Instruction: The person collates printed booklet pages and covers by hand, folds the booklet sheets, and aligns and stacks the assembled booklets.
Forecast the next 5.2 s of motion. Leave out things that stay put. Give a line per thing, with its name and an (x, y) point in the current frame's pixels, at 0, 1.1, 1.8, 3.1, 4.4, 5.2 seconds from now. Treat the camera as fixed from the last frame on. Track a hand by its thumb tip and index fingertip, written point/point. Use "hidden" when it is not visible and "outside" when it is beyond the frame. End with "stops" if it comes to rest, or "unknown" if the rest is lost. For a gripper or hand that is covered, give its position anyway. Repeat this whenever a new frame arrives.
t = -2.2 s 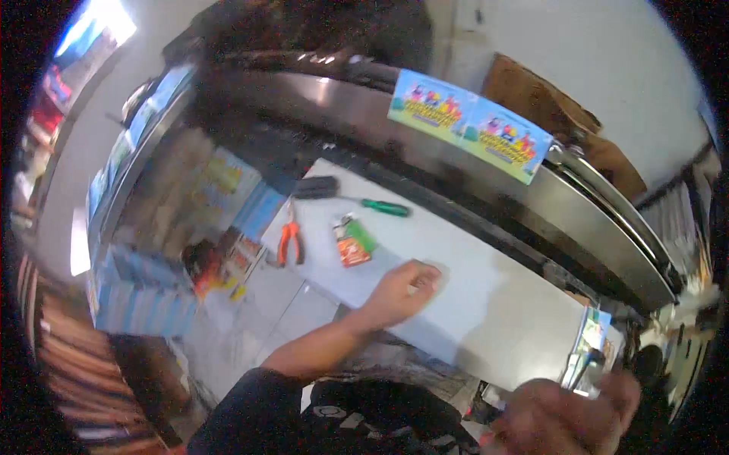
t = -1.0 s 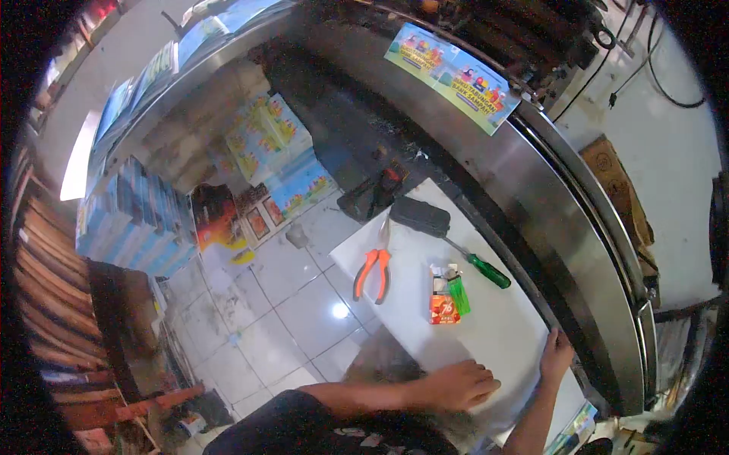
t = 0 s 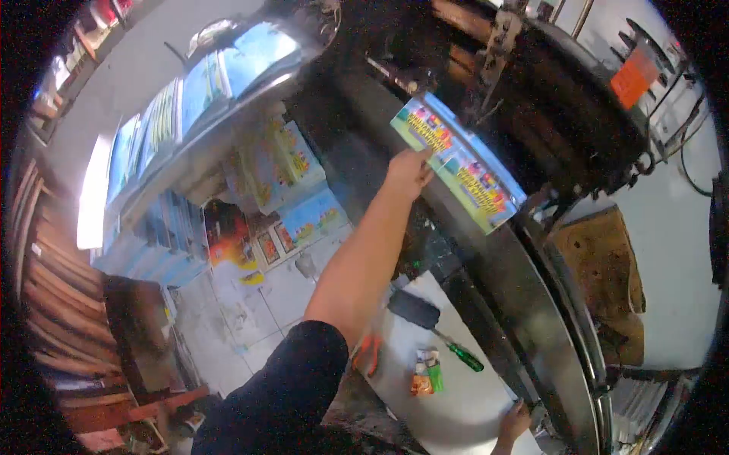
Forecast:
blue booklet with cartoon cover: (458, 159) (335, 175) (205, 202) (68, 198) (79, 255) (89, 243)
left hand: (430, 149)/(427, 151) (303, 199)/(305, 190) (131, 177)/(135, 149) (55, 200)/(75, 191) (69, 230)/(68, 226) (89, 221)/(95, 212)
right hand: (518, 400)/(522, 401) (469, 373)/(524, 337) (338, 230)/(356, 211) (77, 147)/(112, 122) (99, 232)/(113, 232) (92, 235)/(104, 235)

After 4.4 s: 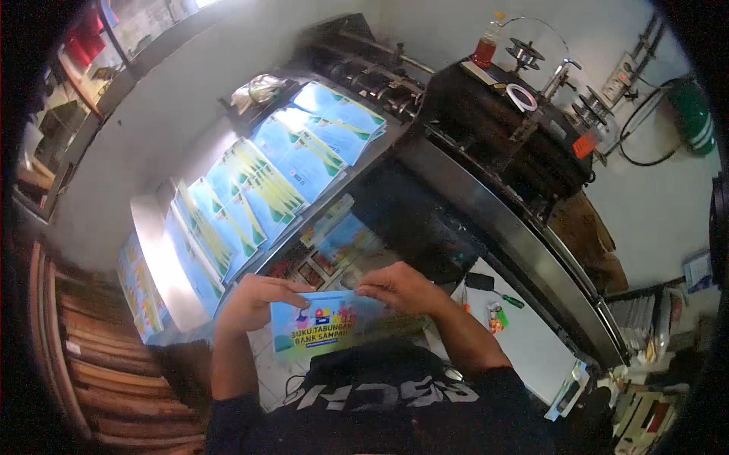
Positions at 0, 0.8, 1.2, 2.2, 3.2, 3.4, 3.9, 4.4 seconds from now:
blue booklet with cartoon cover: (347, 320) (324, 311) (328, 309) (346, 315) (394, 138) (385, 82) (274, 87) hidden
stack of blue folded booklets: (205, 233) (205, 233) (205, 233) (205, 233) (205, 233) (205, 233) (207, 244) (213, 246)
left hand: (294, 311)/(307, 307) (287, 296)/(290, 285) (294, 293)/(295, 288) (319, 297)/(321, 290) (197, 258)/(186, 253) (199, 255)/(185, 263) (208, 237)/(184, 253) (204, 237)/(208, 242)
right hand: (361, 293)/(362, 289) (331, 302)/(336, 297) (335, 301)/(340, 295) (358, 307)/(362, 304) (420, 174)/(416, 168) (410, 101)/(406, 98) (306, 98)/(299, 87) (224, 219)/(203, 207)

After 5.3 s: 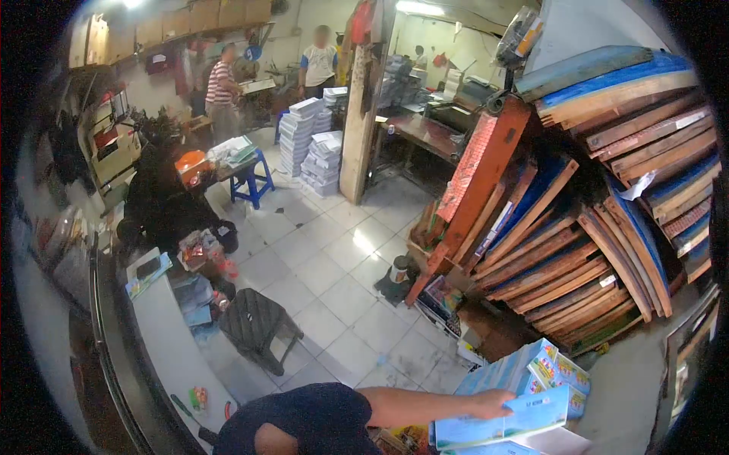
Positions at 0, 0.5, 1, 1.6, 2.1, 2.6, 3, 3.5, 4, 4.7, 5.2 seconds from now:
stack of blue folded booklets: hidden hidden (482, 426) (502, 447) (510, 434) (500, 432) (488, 454) (501, 448) (511, 450) (500, 450) (508, 447)

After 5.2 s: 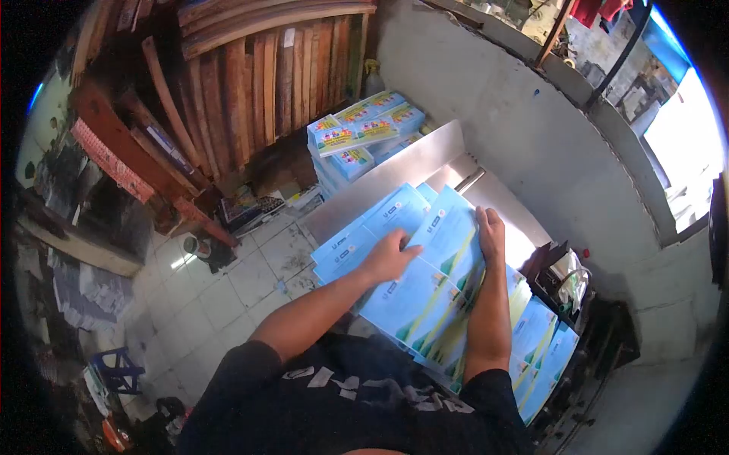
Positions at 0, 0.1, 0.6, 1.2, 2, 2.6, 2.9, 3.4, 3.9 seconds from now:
stack of blue folded booklets: (374, 233) (394, 240) (383, 234) (391, 238) (385, 243) (383, 226) (405, 214) (425, 241) (386, 229)
left hand: (416, 248)/(404, 241) (396, 232)/(384, 227) (421, 255)/(416, 250) (377, 215)/(372, 206) (450, 276)/(436, 272) (365, 209)/(368, 214) (388, 193)/(396, 200) (372, 193)/(380, 175) (381, 207)/(384, 185)
right hand: (477, 208)/(480, 222) (483, 206)/(481, 221) (486, 206)/(475, 216) (499, 210)/(486, 222) (499, 212)/(487, 218) (477, 222)/(478, 230) (466, 219)/(450, 211) (476, 240)/(474, 230) (512, 225)/(504, 226)

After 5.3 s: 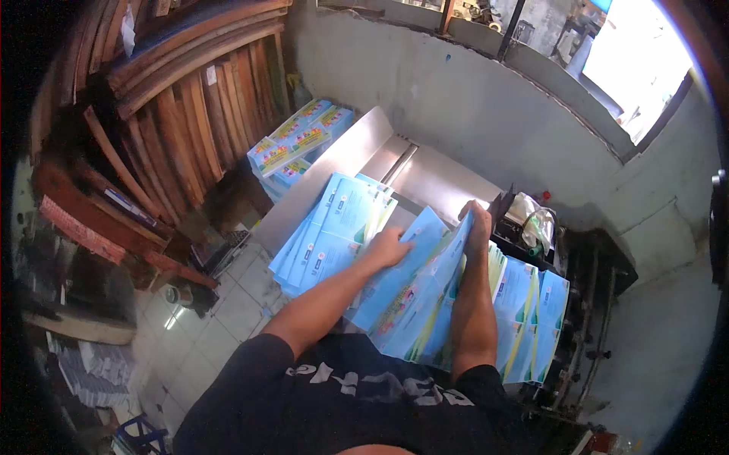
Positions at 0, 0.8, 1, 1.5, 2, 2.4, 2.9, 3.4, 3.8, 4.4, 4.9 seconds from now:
stack of blue folded booklets: (333, 233) (333, 233) (348, 245) (367, 245) (367, 245) (367, 245) (367, 245) (424, 263) (428, 273) (357, 240) (333, 251)
left hand: (412, 248)/(399, 234) (397, 252)/(390, 258) (339, 225)/(330, 201) (384, 253)/(375, 258) (393, 254)/(384, 241) (379, 254)/(365, 231) (431, 283)/(428, 277) (390, 246)/(385, 234) (403, 252)/(402, 245) (355, 240)/(363, 233) (355, 244)/(373, 253)
right hand: (475, 202)/(464, 217) (446, 197)/(442, 213) (446, 200)/(440, 216) (449, 199)/(442, 214) (449, 200)/(445, 216) (462, 199)/(449, 215) (480, 273)/(496, 257) (464, 296)/(484, 281) (447, 277)/(436, 264) (486, 282)/(484, 277) (441, 259)/(443, 262)

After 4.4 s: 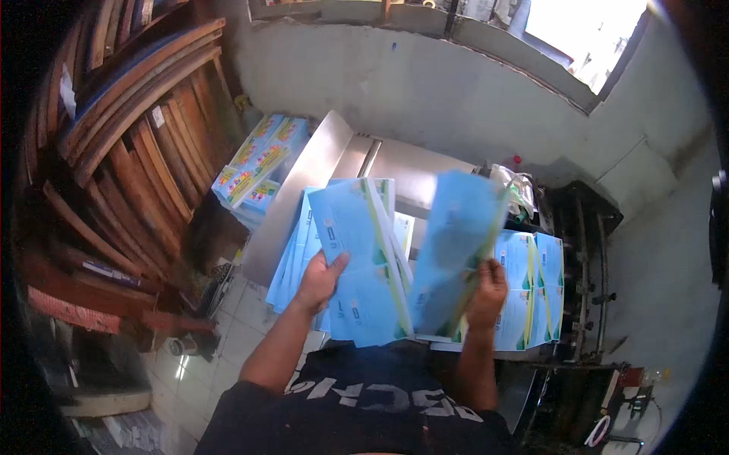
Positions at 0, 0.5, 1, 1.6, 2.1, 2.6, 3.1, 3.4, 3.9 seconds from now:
stack of blue folded booklets: (355, 262) (335, 279) (341, 287) (346, 260) (352, 257) (357, 239) (342, 281) (334, 279) (344, 273)
left hand: (346, 255)/(352, 244) (346, 258)/(366, 261) (358, 255)/(369, 252) (335, 241)/(311, 235) (353, 247)/(339, 233) (352, 259)/(330, 212) (352, 295)/(343, 259) (356, 286)/(350, 252) (359, 293)/(351, 256)
right hand: (484, 263)/(481, 258) (438, 254)/(441, 256) (417, 270)/(421, 251) (385, 272)/(398, 251) (377, 276)/(398, 246) (396, 267)/(421, 226) (418, 277)/(409, 224) (438, 273)/(427, 206) (406, 270)/(390, 233)

